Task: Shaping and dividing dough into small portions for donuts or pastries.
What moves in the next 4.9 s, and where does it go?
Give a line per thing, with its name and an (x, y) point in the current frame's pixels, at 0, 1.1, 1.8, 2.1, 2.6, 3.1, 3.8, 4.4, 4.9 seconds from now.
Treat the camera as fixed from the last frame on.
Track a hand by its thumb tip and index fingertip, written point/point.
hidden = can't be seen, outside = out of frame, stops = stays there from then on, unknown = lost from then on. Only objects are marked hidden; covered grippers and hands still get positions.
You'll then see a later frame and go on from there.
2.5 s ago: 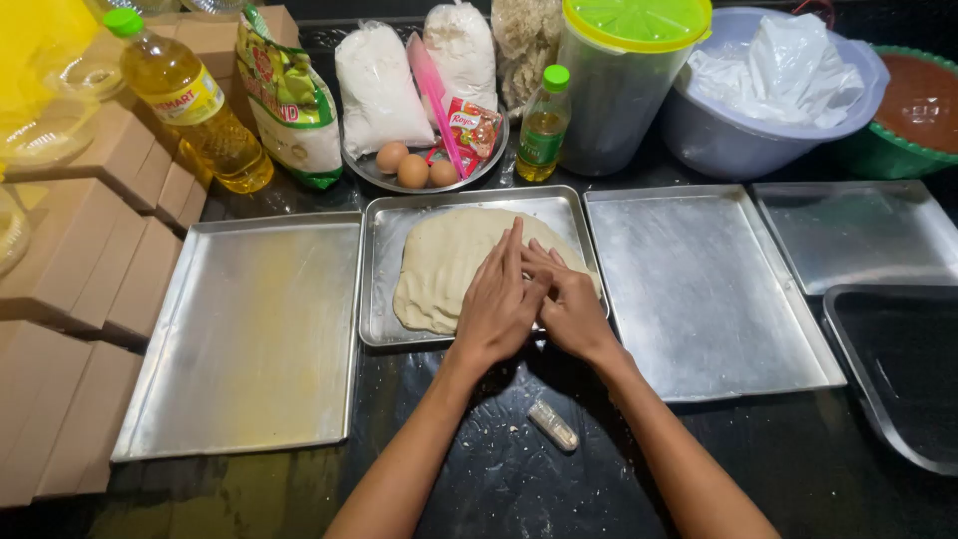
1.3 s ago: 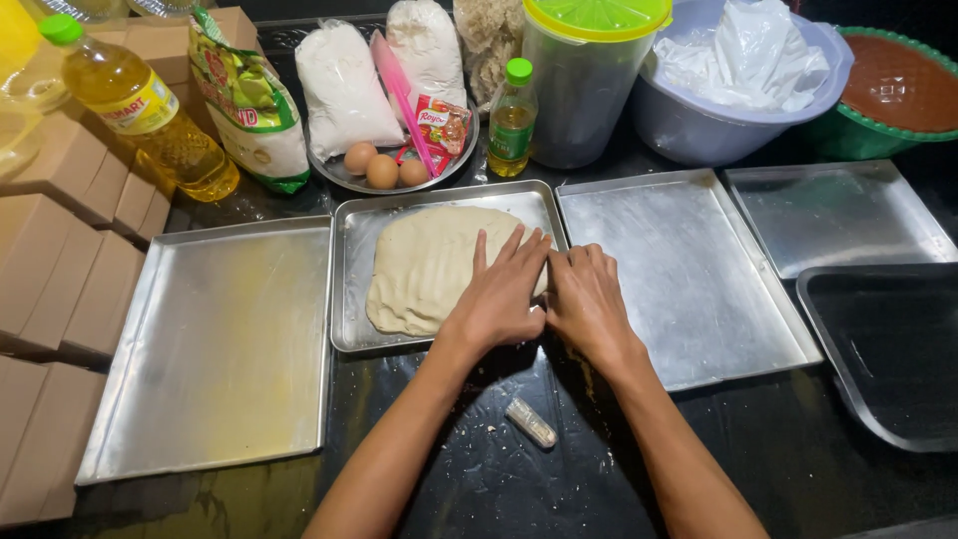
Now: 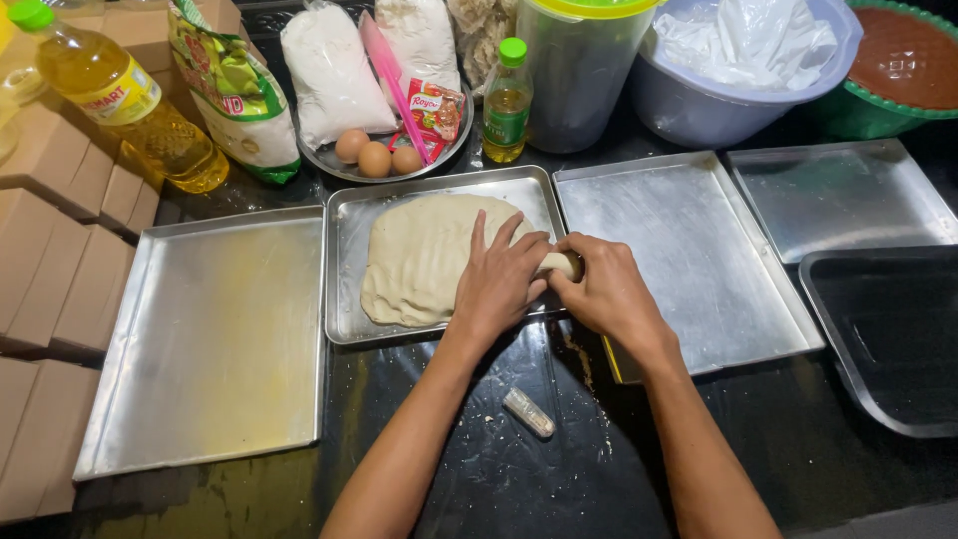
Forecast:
small piece of dough: (560, 265) (561, 263) (566, 264) (586, 246) (594, 242) (579, 255) (574, 262) (594, 264) (574, 257)
left hand: (543, 284)/(547, 249) (541, 285)/(546, 247) (542, 285)/(546, 252) (544, 281)/(549, 253) (542, 284)/(547, 255) (538, 282)/(548, 255) (545, 279)/(548, 253) (553, 265)/(545, 252) (546, 274)/(548, 243)
right hand: (557, 272)/(556, 246) (537, 280)/(551, 246) (556, 265)/(558, 256) (586, 239)/(578, 233) (568, 239)/(556, 231) (544, 263)/(560, 251) (556, 262)/(562, 256) (592, 236)/(580, 259) (548, 243)/(560, 262)

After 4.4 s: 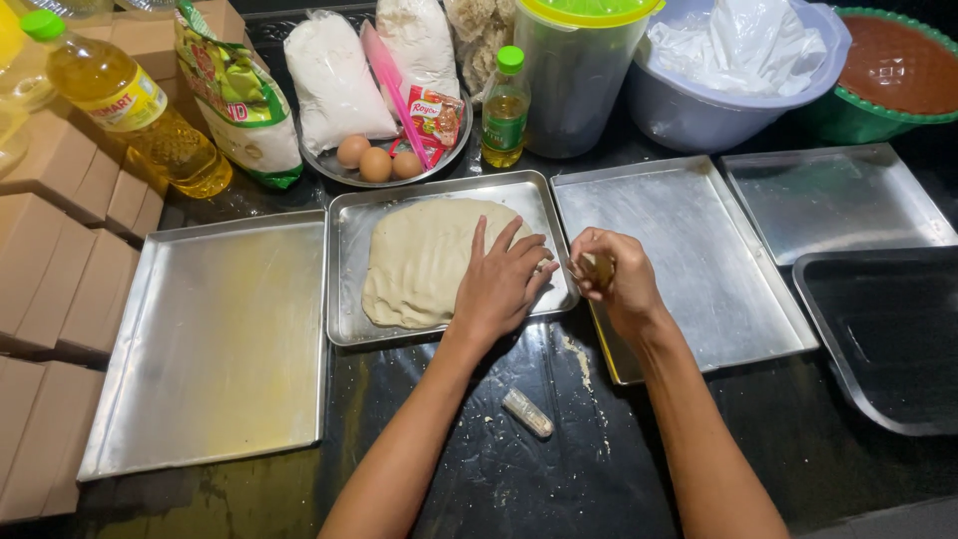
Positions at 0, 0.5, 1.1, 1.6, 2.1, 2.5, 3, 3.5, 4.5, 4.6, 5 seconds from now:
small piece of dough: (594, 268) (574, 261) (557, 269) (576, 258) (582, 275) (571, 265) (557, 251) (491, 302) (458, 329) stops
left hand: (554, 270)/(545, 256) (547, 278)/(548, 248) (534, 282)/(552, 242) (562, 276)/(549, 255) (551, 270)/(546, 256) (554, 265)/(551, 258) (519, 239)/(515, 205) (438, 280)/(457, 270) (468, 297)/(481, 330) stops
right hand: (592, 240)/(580, 263) (549, 248)/(561, 266) (542, 266)/(555, 262) (585, 243)/(568, 260) (575, 254)/(559, 265) (595, 219)/(593, 264) (539, 255)/(543, 244) (485, 312)/(460, 287) (534, 285)/(528, 263) (537, 286)/(528, 265) (519, 289)/(523, 267)

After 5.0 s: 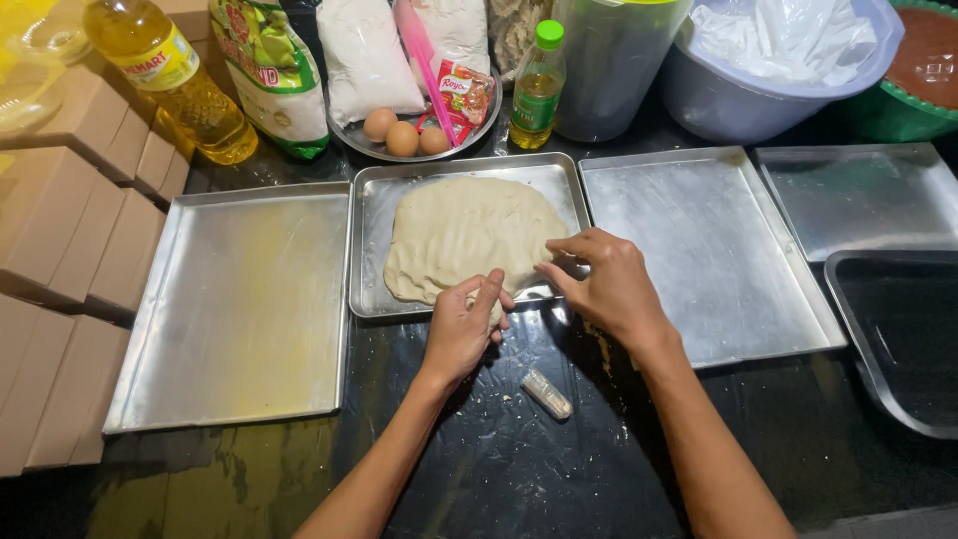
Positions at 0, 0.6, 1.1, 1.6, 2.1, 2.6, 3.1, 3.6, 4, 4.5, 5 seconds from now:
small piece of dough: (486, 307) (497, 291) (481, 290) (470, 281) (482, 283) (479, 290) (455, 296) (464, 296) (466, 295) (469, 293) (475, 310)
left hand: (498, 274)/(509, 308) (529, 299)/(526, 279) (472, 267)/(500, 260) (479, 267)/(497, 264) (474, 267)/(494, 261) (500, 281)/(514, 265) (450, 260)/(448, 316) (481, 270)/(490, 266) (493, 282)/(508, 264) (493, 271)/(509, 289) (482, 273)/(513, 267)
right hand: (544, 266)/(549, 244) (562, 249)/(561, 239) (489, 289)/(491, 270) (487, 300)/(498, 265) (499, 283)/(505, 258) (509, 274)/(505, 258) (507, 272)/(500, 258) (514, 273)/(505, 256) (522, 265)/(515, 251) (518, 268)/(512, 257) (517, 269)/(509, 263)

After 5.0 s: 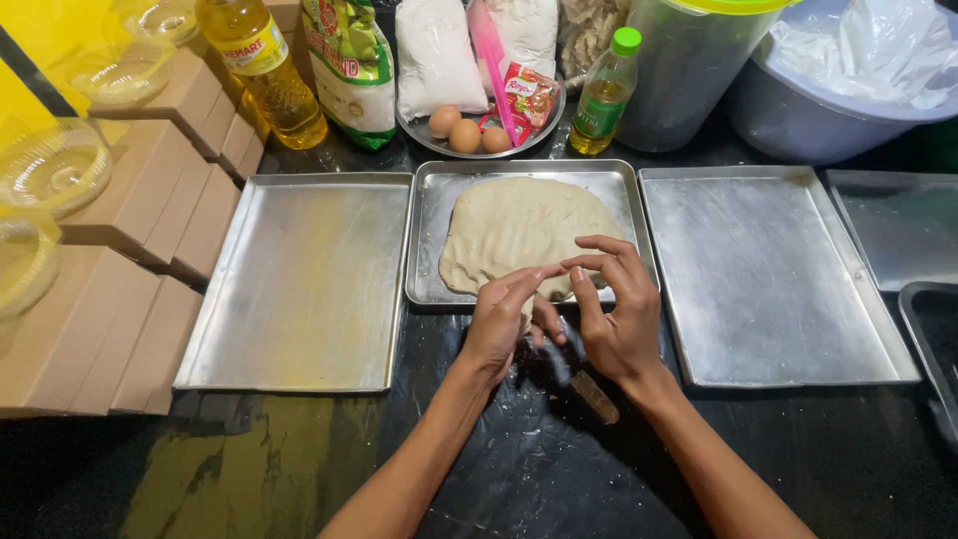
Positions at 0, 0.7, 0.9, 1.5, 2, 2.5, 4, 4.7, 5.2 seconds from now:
small piece of dough: (527, 308) (521, 296) (525, 314) (545, 311) (579, 305) (582, 294) (561, 288) (568, 292) (585, 299)
left hand: (538, 272)/(568, 270) (553, 277)/(562, 270) (540, 270)/(569, 292) (530, 277)/(562, 289) (511, 263)/(548, 248) (495, 252)/(520, 259) (493, 253)/(525, 263) (507, 259)/(533, 261) (498, 261)/(529, 256)
right hand: (577, 271)/(568, 265) (575, 275)/(567, 264) (567, 279)/(563, 271) (536, 320)/(533, 263) (550, 298)/(545, 267) (554, 283)/(540, 274) (549, 285)/(530, 277) (546, 290)/(535, 302) (554, 280)/(531, 263)

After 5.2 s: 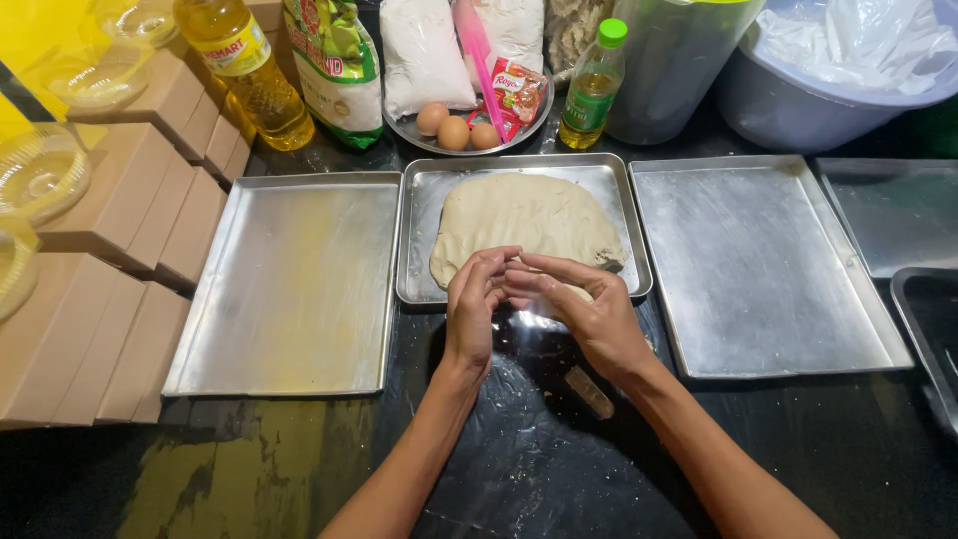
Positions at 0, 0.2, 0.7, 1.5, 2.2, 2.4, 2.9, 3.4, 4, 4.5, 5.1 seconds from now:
small piece of dough: (573, 293) (572, 296) (560, 299) (540, 304) (511, 317) (521, 313) (535, 318) (541, 307) (540, 289) (538, 293) (535, 284)
left hand: (487, 258)/(518, 252) (495, 261)/(523, 253) (468, 234)/(545, 235) (569, 290)/(584, 261) (529, 270)/(518, 320) (527, 271)/(537, 312) (529, 283)/(568, 303) (547, 281)/(559, 282) (545, 280)/(559, 265) (548, 283)/(562, 273) (559, 293)/(560, 261)
right hand: (542, 275)/(519, 259) (543, 271)/(517, 275) (481, 341)/(469, 280) (566, 273)/(570, 234) (610, 257)/(621, 237) (606, 269)/(605, 234) (612, 265)/(602, 252) (621, 250)/(615, 236) (550, 299)/(555, 267) (539, 314)/(541, 267) (587, 256)/(581, 250)

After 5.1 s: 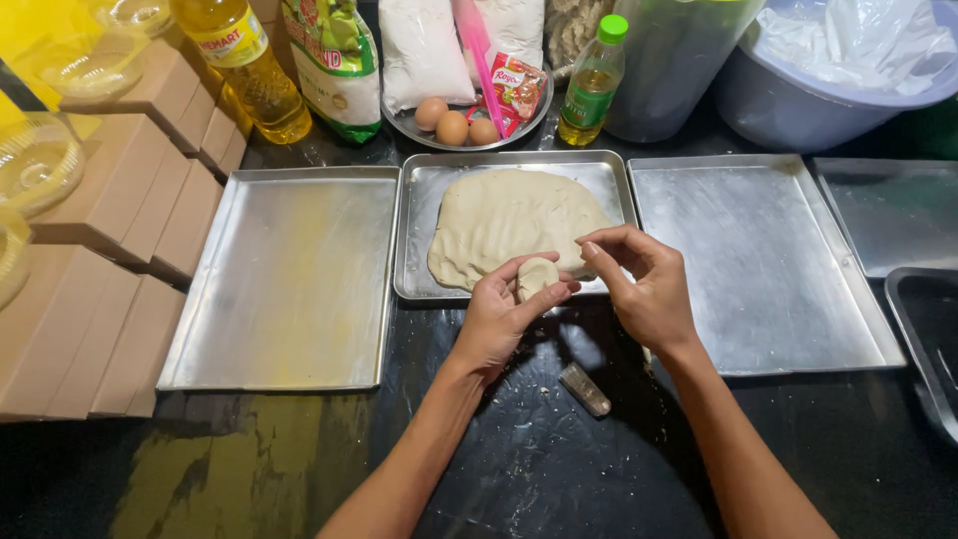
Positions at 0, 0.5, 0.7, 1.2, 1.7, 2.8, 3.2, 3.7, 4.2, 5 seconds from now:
small piece of dough: (536, 279) (531, 283) (529, 274) (539, 280) (535, 304) (540, 309) (576, 274) (600, 285) hidden hidden
left hand: (561, 288)/(561, 256) (542, 272)/(553, 258) (544, 275)/(551, 251) (519, 267)/(544, 246) (522, 257)/(551, 310) (524, 268)/(559, 285) (487, 240)/(546, 281) (495, 246)/(538, 277) (470, 247)/(538, 257) (494, 260)/(557, 245)
right hand: (589, 250)/(583, 244) (585, 266)/(582, 242) (556, 305)/(549, 247) (546, 290)/(542, 248) (534, 301)/(531, 284) (518, 343)/(514, 256) (557, 277)/(547, 251) (591, 257)/(584, 300) (507, 335)/(472, 287) (518, 298)/(507, 239)

